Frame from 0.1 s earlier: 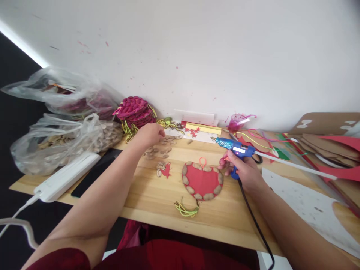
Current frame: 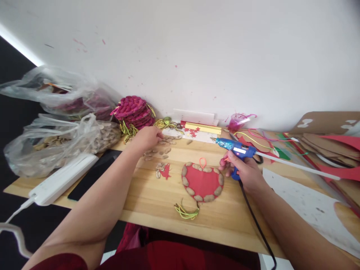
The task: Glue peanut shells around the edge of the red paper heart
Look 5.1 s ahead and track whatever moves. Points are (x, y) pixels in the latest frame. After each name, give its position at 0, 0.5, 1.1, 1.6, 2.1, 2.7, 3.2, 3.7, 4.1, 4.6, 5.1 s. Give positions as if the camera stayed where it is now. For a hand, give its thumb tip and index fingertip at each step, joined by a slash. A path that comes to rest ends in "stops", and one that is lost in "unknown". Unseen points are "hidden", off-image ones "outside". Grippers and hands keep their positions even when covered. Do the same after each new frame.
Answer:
blue hot glue gun: (237, 150) (233, 150) (233, 150) (232, 150) (232, 150) (234, 150) (235, 150) (234, 150) (236, 150) (237, 154) (286, 188)
left hand: (158, 138)/(162, 139) (156, 138)/(159, 139) (155, 137)/(158, 136) (157, 139)/(160, 138) (161, 149)/(163, 148) (177, 139)/(180, 141) (182, 142)/(184, 141) (179, 145)/(178, 148) (179, 144)/(174, 149) (177, 152)/(177, 153) (177, 153)/(176, 154)
right hand: (226, 152)/(224, 160) (224, 152)/(223, 159) (223, 153)/(222, 160) (223, 154)/(222, 159) (223, 153)/(222, 162) (223, 153)/(222, 161) (224, 152)/(223, 161) (223, 152)/(222, 161) (226, 151)/(224, 158) (224, 152)/(224, 159) (272, 188)/(267, 177)

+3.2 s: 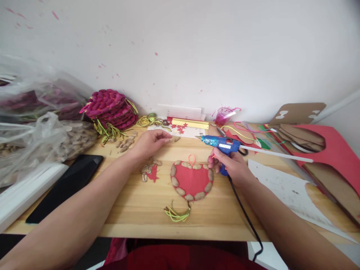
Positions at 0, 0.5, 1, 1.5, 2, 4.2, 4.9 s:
blue hot glue gun: (224, 146) (223, 146) (225, 144) (225, 146) (262, 173) (282, 202) (282, 202)
left hand: (169, 140)/(171, 139) (167, 143)/(165, 146) (165, 142)/(161, 148) (164, 151)/(165, 152) (164, 152)/(164, 152) (166, 151)/(166, 151) (164, 152)/(167, 153)
right hand: (212, 148)/(212, 156) (212, 148)/(211, 157) (214, 146)/(212, 153) (213, 148)/(213, 155) (259, 180)/(253, 169) unknown

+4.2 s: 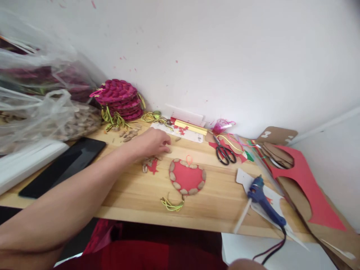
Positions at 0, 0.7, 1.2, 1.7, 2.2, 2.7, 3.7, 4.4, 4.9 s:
black-handled scissors: (223, 151) (223, 151) (224, 147) (228, 151) (196, 147) (189, 146) (190, 148) (193, 152) (194, 155)
left hand: (170, 146)/(170, 146) (168, 147)/(169, 149) (167, 148)/(169, 150) (179, 134)/(176, 134) (180, 132)/(179, 129) (177, 134)/(179, 130) (177, 135)/(179, 132) (177, 139)/(180, 134) (177, 139)/(179, 138)

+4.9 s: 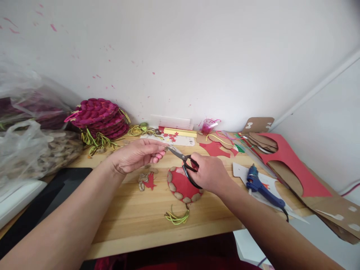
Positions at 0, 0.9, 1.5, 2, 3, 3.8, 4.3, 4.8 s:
black-handled scissors: (187, 162) (184, 161) (184, 161) (182, 162) (203, 155) (203, 155) (202, 152) (199, 149)
left hand: (167, 151)/(169, 149) (164, 147)/(163, 151) (159, 143)/(162, 147) (163, 145)/(161, 151) unknown
right hand: (181, 167)/(192, 167) (180, 165)/(189, 166) (176, 165)/(191, 167) (179, 167)/(189, 167) (201, 158)/(210, 161) (203, 157)/(210, 160) (203, 156)/(209, 156) (199, 152)/(203, 155)

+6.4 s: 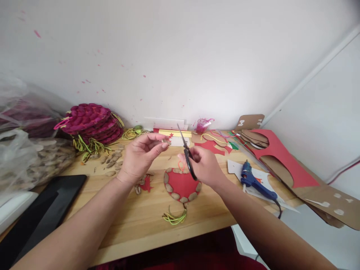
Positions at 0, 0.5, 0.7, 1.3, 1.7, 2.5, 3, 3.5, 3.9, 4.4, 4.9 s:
black-handled scissors: (187, 152) (181, 158) (180, 157) (181, 157) (182, 158) (188, 156) (184, 158) (185, 159) (184, 158) (190, 152) (201, 150)
left hand: (170, 144)/(165, 139) (167, 142)/(162, 136) (166, 141)/(160, 136) (168, 143)/(163, 137) (169, 142)/(163, 137) (164, 141)/(161, 137) (167, 145)/(164, 138) (168, 146)/(164, 139) (167, 146)/(164, 139) (166, 145)/(163, 139) (159, 152)/(164, 154)
right hand: (176, 157)/(188, 161) (174, 165)/(189, 168) (174, 163)/(187, 166) (177, 163)/(189, 167) (177, 163)/(190, 167) (181, 160)/(196, 166) (178, 163)/(192, 166) (179, 163)/(192, 167) (179, 163)/(192, 167) (186, 157)/(197, 162) (202, 154)/(206, 155)

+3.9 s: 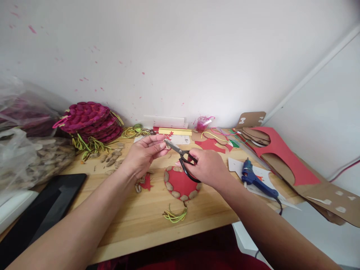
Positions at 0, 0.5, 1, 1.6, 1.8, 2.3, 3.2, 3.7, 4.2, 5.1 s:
black-handled scissors: (184, 157) (190, 151) (201, 148) (200, 150) (200, 151) (201, 151) (201, 150) (200, 150) (196, 143) hidden
peanut shell: hidden hidden hidden hidden hidden hidden hidden hidden (167, 149) (176, 160)
left hand: (167, 145)/(164, 138) (166, 144)/(163, 137) (159, 151)/(164, 152) (159, 153)/(160, 153) (157, 156)/(159, 156) (153, 155)/(154, 154) (151, 154)/(152, 156) (152, 155)/(153, 156) (168, 153)/(165, 151) (176, 162)/(175, 158)
right hand: (179, 162)/(192, 165) (186, 155)/(198, 160) (202, 152)/(207, 153) (203, 154)/(206, 156) (203, 154)/(206, 156) (204, 156)/(206, 154) (206, 156)/(207, 154) (206, 156)/(206, 154) (192, 155)/(190, 151) (182, 155)/(178, 160)

